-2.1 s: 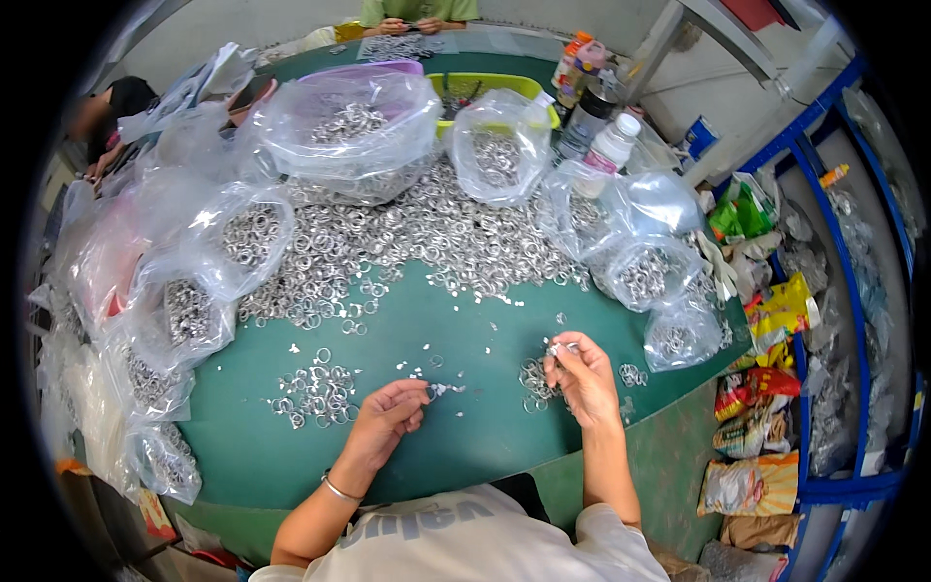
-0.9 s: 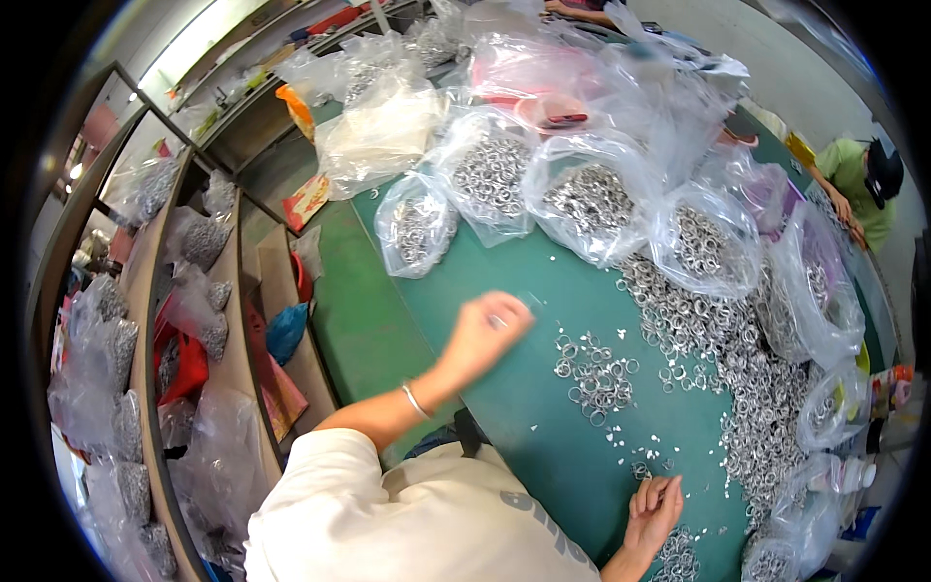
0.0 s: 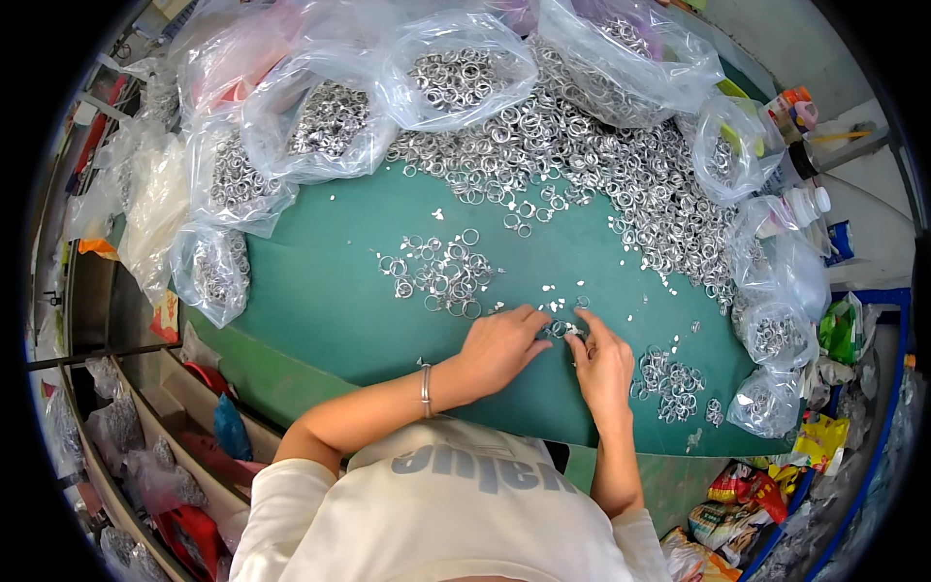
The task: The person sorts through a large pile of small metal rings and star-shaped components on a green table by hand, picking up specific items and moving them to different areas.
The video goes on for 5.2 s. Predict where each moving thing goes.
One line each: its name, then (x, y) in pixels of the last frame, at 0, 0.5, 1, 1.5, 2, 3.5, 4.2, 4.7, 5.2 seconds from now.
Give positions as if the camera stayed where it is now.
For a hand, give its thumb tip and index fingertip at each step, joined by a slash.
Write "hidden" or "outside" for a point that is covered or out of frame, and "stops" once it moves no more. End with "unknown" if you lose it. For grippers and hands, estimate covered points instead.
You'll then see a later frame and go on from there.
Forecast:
heap of silver metal rings: (669, 384) (669, 384) (669, 384) (669, 384) (669, 384) (669, 384) (674, 388) (649, 403) (649, 396)
small bunch of silver rings: (554, 329) (512, 338) (504, 347) (504, 328) hidden hidden hidden hidden hidden
left hand: (542, 342)/(544, 322) (521, 327)/(530, 330) (522, 326)/(530, 337) (512, 321)/(510, 313) (235, 275)/(223, 264) (528, 320)/(550, 324) (644, 385)/(663, 367) (616, 417)/(651, 368) (633, 404)/(659, 365)
right hand: (569, 340)/(579, 314) (579, 337)/(587, 328) (565, 320)/(570, 316) (549, 327)/(546, 323) (599, 313)/(592, 331) (573, 364)/(574, 350) (679, 387)/(685, 370) (650, 391)/(660, 376) (663, 386)/(658, 368)

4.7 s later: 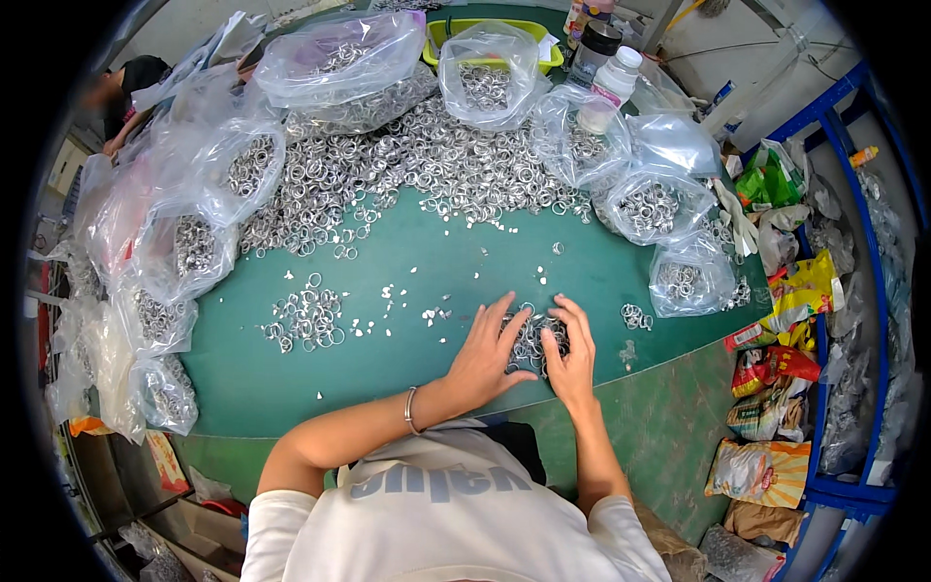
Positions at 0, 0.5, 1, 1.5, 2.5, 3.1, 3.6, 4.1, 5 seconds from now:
heap of silver metal rings: (535, 343) (531, 336) (522, 320) (503, 294) (475, 272) (456, 277) (440, 272) (416, 282) (435, 322)
left hand: (530, 373)/(529, 310) (536, 352)/(538, 303) (534, 315)/(531, 288) (489, 259)/(507, 255) (455, 245)/(477, 236) (446, 245)/(464, 234) (424, 243)/(439, 235) (402, 255)/(413, 247) (422, 286)/(444, 280)
right hand: (545, 332)/(550, 313) (554, 320)/(544, 307) (559, 309)/(535, 300) (535, 264)/(518, 254) (534, 225)/(518, 215) (466, 264)/(468, 252) (548, 293)/(545, 283) (514, 375)/(524, 356) (504, 321)/(521, 306)

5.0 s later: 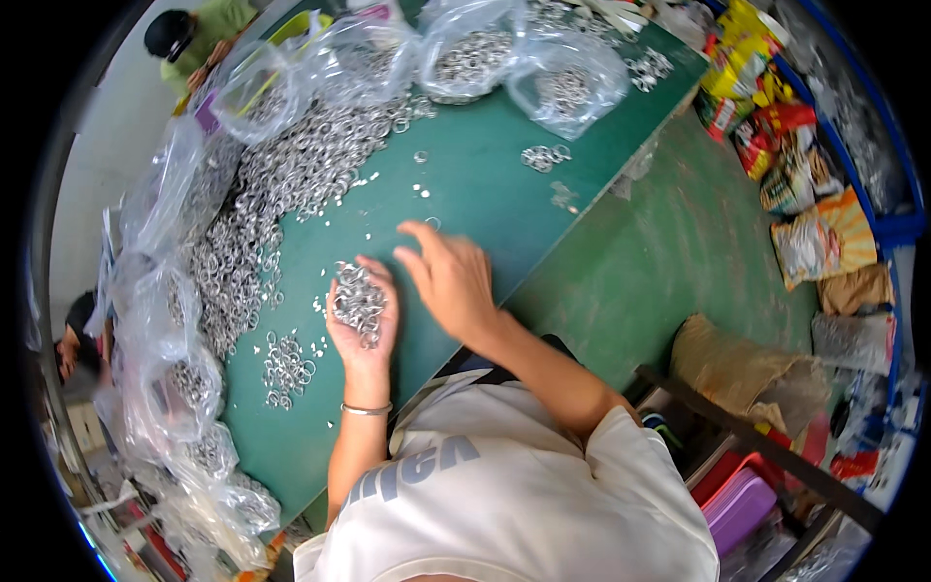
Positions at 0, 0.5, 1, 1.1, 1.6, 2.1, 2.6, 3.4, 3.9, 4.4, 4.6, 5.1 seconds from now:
heap of silver metal rings: (358, 301) (349, 307) (354, 305) (362, 304) (385, 299) (356, 324) (347, 392) (306, 404) (318, 352) (321, 318) (325, 316) (310, 312)
left hand: (333, 281)/(348, 261) (323, 288)/(335, 268) (332, 287)/(349, 265) (338, 285)/(355, 263) (353, 280)/(364, 263) (326, 315)/(333, 296) (319, 388)/(321, 373) (285, 403)/(281, 382) (295, 344)/(295, 339) (300, 312)/(302, 301) (302, 309)/(305, 296) (284, 305)/(286, 292)
right hand: (405, 257)/(410, 232) (456, 217)/(456, 200) (386, 245)/(383, 243) (411, 239)/(398, 235) (440, 245)/(425, 244) (402, 254)/(393, 246) (293, 394)/(300, 399) (279, 341)/(280, 346) (355, 372)/(329, 326) (333, 318)/(331, 297) (332, 301)/(330, 287) (332, 290)/(325, 277)

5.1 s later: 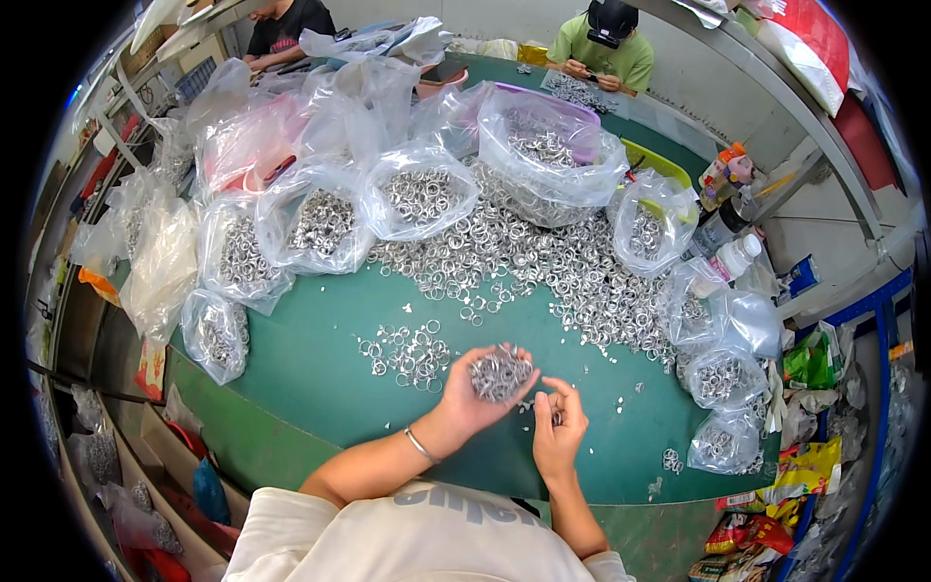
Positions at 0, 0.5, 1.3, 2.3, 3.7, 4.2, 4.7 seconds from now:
heap of silver metal rings: (499, 374) (549, 142) hidden hidden hidden hidden hidden
left hand: (491, 343)/(503, 340) (551, 99)/(553, 105) (493, 439)/(517, 425) (468, 459)/(474, 453) (408, 364)/(412, 347) (430, 378)/(440, 369) (266, 291)/(265, 279)
right hand: (537, 394)/(543, 381) (559, 417)/(562, 388) (514, 418)/(503, 403) (489, 464)/(487, 435) (455, 363)/(456, 344) (450, 375)/(448, 369) (441, 391)/(435, 372)

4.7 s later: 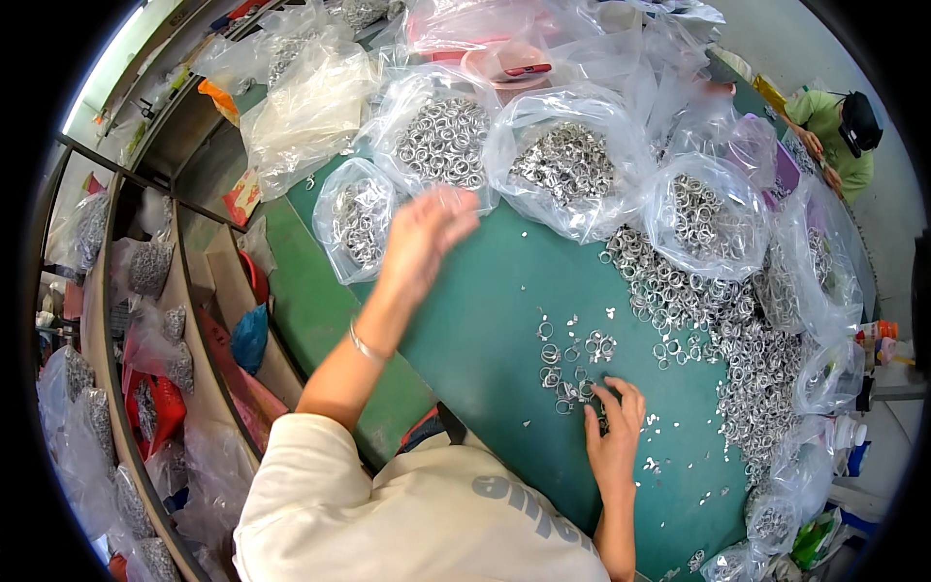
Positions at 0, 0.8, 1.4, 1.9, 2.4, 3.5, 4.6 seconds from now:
left hand: (455, 206)/(454, 186) (560, 382)/(579, 377) (540, 361)/(561, 342) (548, 384)/(561, 368) (578, 458)/(595, 447) (589, 468)/(604, 459) (629, 454)/(627, 454)
right hand: (591, 411)/(598, 390) (619, 429)/(628, 414) (600, 427)/(611, 417) (587, 424)/(596, 410) (615, 497)/(623, 493) (627, 450)/(638, 438) (644, 476)/(644, 468)

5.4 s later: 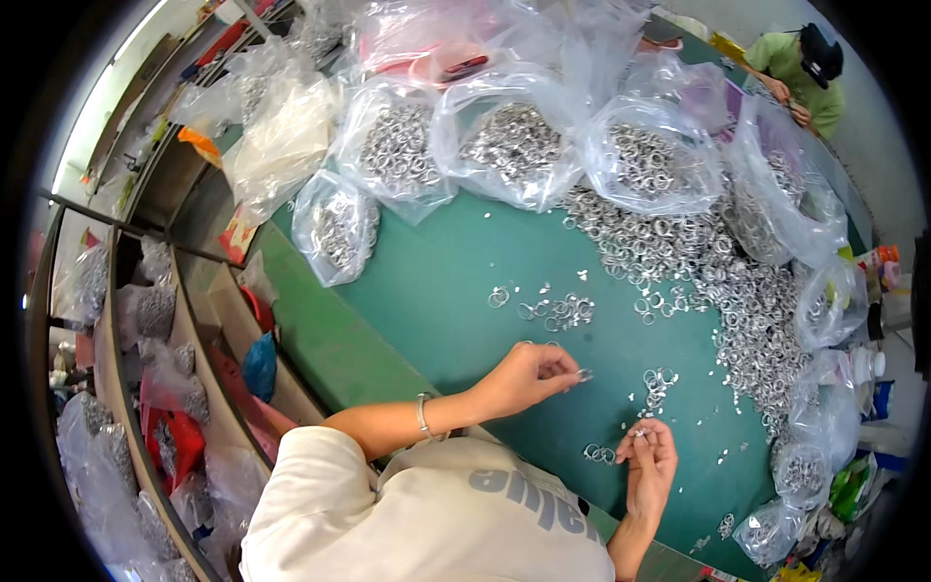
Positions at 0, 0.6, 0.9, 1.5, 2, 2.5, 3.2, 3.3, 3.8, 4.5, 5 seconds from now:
small cluster of silver rings: (599, 454) (599, 454) (599, 454) (599, 454) (599, 454) (609, 446) (619, 447) (625, 448) (618, 450) (634, 453) (640, 455)
silver metal ring: (585, 375) (805, 386) hidden hidden hidden hidden hidden hidden hidden hidden hidden
left hand: (577, 386)/(577, 383) (801, 405)/(806, 394) (692, 440)/(710, 426) (348, 246)/(335, 233) (631, 383)/(651, 365) (608, 431)/(618, 424) (599, 455)/(609, 448) (605, 449)/(616, 439) (623, 385)/(633, 377) (606, 448)/(620, 447) (523, 367)/(530, 350)
right hand: (639, 437)/(641, 421) (675, 452)/(679, 435) (693, 445)/(694, 422) (622, 419)/(614, 404) (668, 400)/(676, 382) (638, 453)/(650, 440) (632, 463)/(643, 453) (644, 442)/(656, 434) (650, 463)/(658, 457) (651, 465)/(657, 456) (571, 365)/(572, 352)

